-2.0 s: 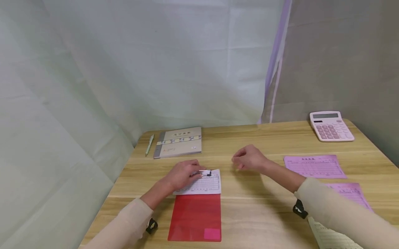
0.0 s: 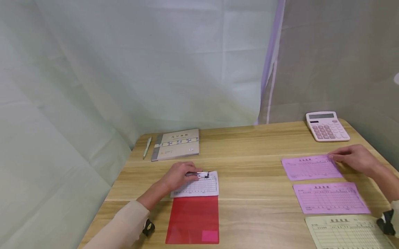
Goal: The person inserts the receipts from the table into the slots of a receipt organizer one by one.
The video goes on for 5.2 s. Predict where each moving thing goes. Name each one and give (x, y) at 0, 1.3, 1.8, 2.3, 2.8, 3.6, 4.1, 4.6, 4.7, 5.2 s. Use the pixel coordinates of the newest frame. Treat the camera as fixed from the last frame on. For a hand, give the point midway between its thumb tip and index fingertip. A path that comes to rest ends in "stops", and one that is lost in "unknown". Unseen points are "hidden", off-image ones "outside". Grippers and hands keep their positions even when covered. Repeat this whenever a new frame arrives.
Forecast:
purple paper receipt: (311, 168) (252, 175) (249, 182) (248, 180) (227, 182) (214, 191) (199, 192) (199, 192) (199, 192) (197, 187)
right hand: (325, 157) (265, 164) (260, 173) (259, 168) (240, 170) (224, 176) (209, 177) stops

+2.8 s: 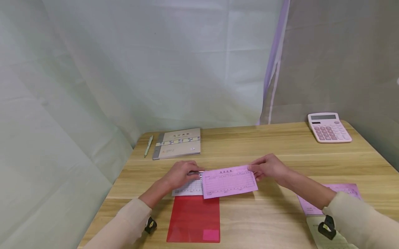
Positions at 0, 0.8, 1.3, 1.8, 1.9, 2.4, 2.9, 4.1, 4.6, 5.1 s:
purple paper receipt: (229, 182) (216, 190) (200, 191) (200, 191) (200, 191) (198, 186) stops
right hand: (242, 170) (226, 176) (210, 176) (209, 176) (209, 176) (208, 175) (209, 174) (210, 172) (209, 179) (209, 179)

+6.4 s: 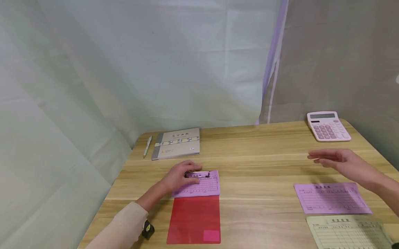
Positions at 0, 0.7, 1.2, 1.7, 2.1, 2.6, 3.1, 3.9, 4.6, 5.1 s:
purple paper receipt: (332, 198) (332, 198) (332, 198) (322, 187) (283, 177) (255, 184) (256, 186) (214, 189) (203, 194) (200, 194)
right hand: (308, 156) (346, 179) (346, 184) (336, 171) (295, 162) (264, 171) (263, 172) (223, 173) (211, 176) (209, 178)

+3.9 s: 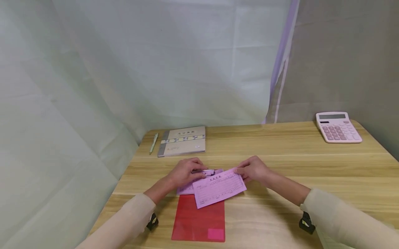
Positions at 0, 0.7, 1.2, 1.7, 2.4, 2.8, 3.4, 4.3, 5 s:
purple paper receipt: (219, 187) (207, 193) (204, 192) (202, 184) stops
right hand: (228, 172) (216, 175) (214, 176) (214, 175) (213, 175) (212, 177) (213, 176) (216, 169) (215, 179)

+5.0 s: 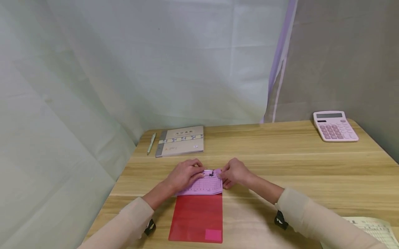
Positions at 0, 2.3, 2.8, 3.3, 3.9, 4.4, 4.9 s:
pale yellow paper receipt: (368, 231) (368, 231) (350, 222) (341, 218) (292, 193) (276, 191) (276, 190)

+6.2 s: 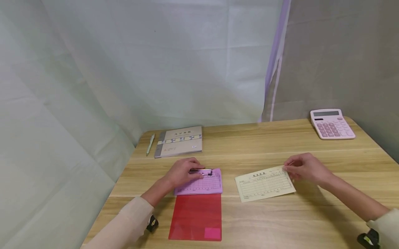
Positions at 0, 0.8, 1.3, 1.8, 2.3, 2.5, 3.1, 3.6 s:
pale yellow paper receipt: (265, 183) (257, 175) (232, 180) (227, 187) (212, 188) (212, 189) (202, 190) (202, 190)
right hand: (278, 170) (268, 163) (244, 166) (235, 172) (222, 173) (220, 173) (212, 174) (211, 175)

